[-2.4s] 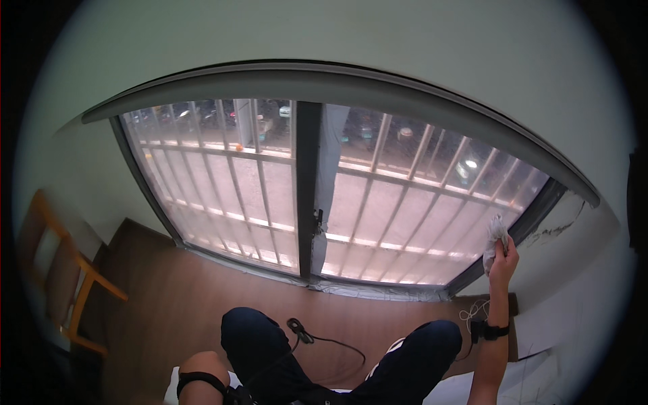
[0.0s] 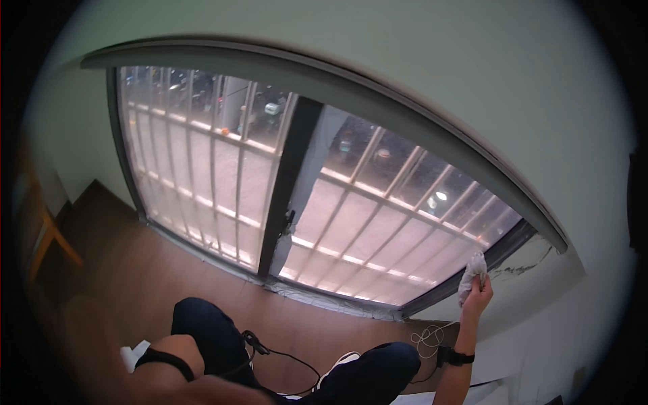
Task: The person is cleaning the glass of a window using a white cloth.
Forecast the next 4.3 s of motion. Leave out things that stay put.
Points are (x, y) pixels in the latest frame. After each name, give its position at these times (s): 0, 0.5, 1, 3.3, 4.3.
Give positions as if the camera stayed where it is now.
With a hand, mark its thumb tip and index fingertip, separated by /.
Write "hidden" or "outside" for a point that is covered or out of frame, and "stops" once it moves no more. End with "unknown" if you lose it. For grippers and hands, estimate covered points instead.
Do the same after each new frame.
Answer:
white cloth: (473, 273) (470, 215) (499, 238) (500, 218) (507, 223)
right hand: (478, 274)/(477, 270) (471, 220)/(470, 218) (503, 240)/(504, 237) (496, 223)/(509, 218) (505, 224)/(515, 219)

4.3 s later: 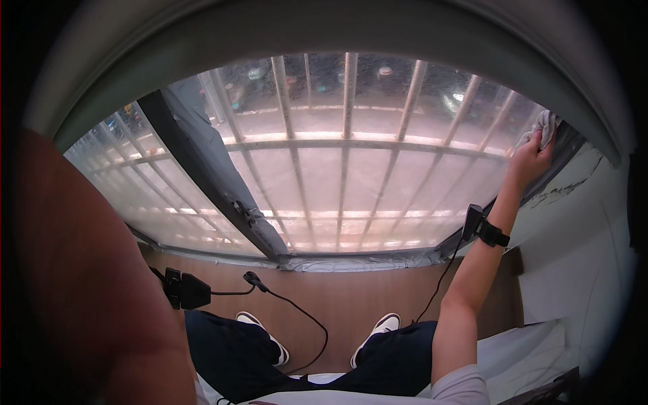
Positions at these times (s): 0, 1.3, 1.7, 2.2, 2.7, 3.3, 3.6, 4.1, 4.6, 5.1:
white cloth: (542, 129) (301, 72) (532, 126) (484, 85) (260, 68) (229, 98) (285, 94) (520, 118) (537, 141) (326, 68)
right hand: (539, 130)/(551, 121) (331, 97)/(299, 68) (522, 145)/(537, 120) (477, 105)/(498, 79) (271, 88)/(251, 44) (251, 122)/(216, 99) (303, 117)/(269, 97) (513, 142)/(528, 115) (525, 149)/(539, 137) (342, 95)/(335, 46)

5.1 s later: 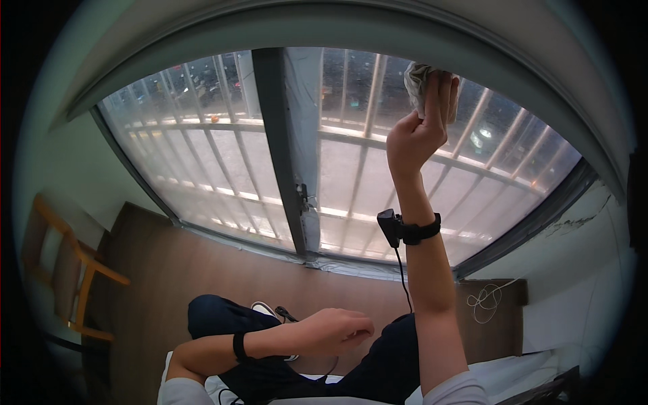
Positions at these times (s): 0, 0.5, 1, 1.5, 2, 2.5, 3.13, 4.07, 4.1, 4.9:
white cloth: (425, 87) (332, 90) (533, 137) (551, 181) (525, 130) (351, 97) (506, 133) (543, 153) (541, 151) (409, 89)
left hand: (365, 336)/(369, 333) (358, 331)/(361, 328) (372, 331)/(376, 327) (372, 330)/(376, 327) (362, 342)/(364, 339) (357, 339)/(361, 335) (361, 316)/(368, 307) (346, 130)/(315, 83) (344, 130)/(315, 83) (295, 89)/(264, 60)
right hand: (431, 111)/(439, 73) (337, 115)/(316, 94) (526, 167)/(534, 139) (540, 193)/(555, 179) (514, 154)/(533, 132) (360, 124)/(338, 99) (510, 160)/(509, 128) (531, 171)/(548, 155) (530, 169)/(547, 152) (406, 116)/(405, 82)

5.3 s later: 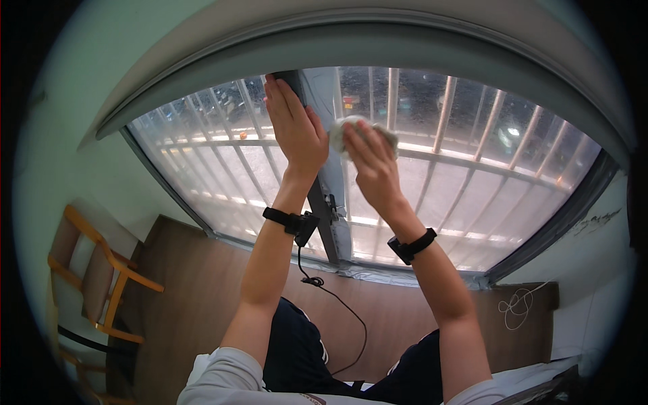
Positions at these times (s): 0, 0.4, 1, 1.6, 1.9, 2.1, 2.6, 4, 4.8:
white cloth: (362, 138) (481, 118) (569, 171) (511, 121) (446, 119) (438, 131) (542, 151) (475, 108) (575, 172)
left hand: (310, 108)/(280, 80) (318, 102)/(284, 77) (305, 102)/(279, 75) (304, 92)/(276, 70) (309, 92)/(272, 69) (306, 77)/(264, 61) (304, 98)/(277, 67) (315, 135)/(293, 106) (313, 134)/(292, 105)
right hand: (359, 153)/(348, 136) (487, 139)/(470, 117) (562, 191)/(574, 169) (511, 153)/(516, 118) (453, 145)/(437, 116) (444, 150)/(427, 128) (545, 178)/(543, 149) (480, 134)/(465, 106) (571, 189)/(580, 172)

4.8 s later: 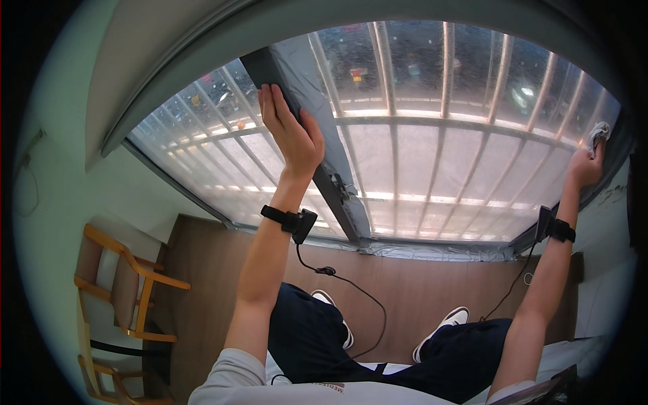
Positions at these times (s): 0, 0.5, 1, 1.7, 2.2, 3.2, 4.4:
white cloth: (598, 136) (479, 61) (382, 140) (598, 148) (464, 71) (545, 98) (494, 77)
left hand: (308, 112)/(278, 86) (307, 112)/(280, 83) (296, 102)/(274, 75) (299, 104)/(273, 76) (298, 126)/(261, 90) (330, 162)/(293, 139) (329, 165)/(301, 145)
right hand: (595, 154)/(604, 136) (491, 92)/(471, 63) (380, 155)/(370, 140) (590, 163)/(601, 146) (479, 99)/(463, 72) (551, 123)/(540, 100) (500, 88)/(492, 58)

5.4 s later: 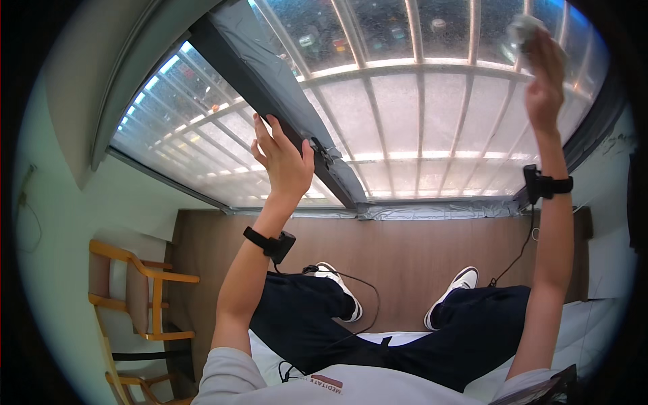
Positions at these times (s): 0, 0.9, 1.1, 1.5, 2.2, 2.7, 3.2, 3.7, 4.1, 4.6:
white cloth: (528, 40) (551, 21) outside (364, 55) (546, 37) (591, 101) outside (339, 88) (371, 135) (386, 30)
left hand: (304, 141)/(271, 116) (287, 109)/(249, 102) (285, 101)/(254, 101) (284, 104)/(258, 105) (279, 96)/(255, 102) (294, 136)/(273, 129) (298, 131)/(276, 127) (298, 133)/(277, 126) (296, 139)/(278, 127) (293, 141)/(281, 129)
right hand: (536, 71)/(520, 42) (550, 49)/(556, 21) (515, 28)/outside (367, 73)/(350, 61) (553, 70)/(543, 37) (580, 109)/(588, 97) (493, 24)/outside (343, 103)/(325, 96) (368, 152)/(353, 144) (417, 49)/(390, 28)

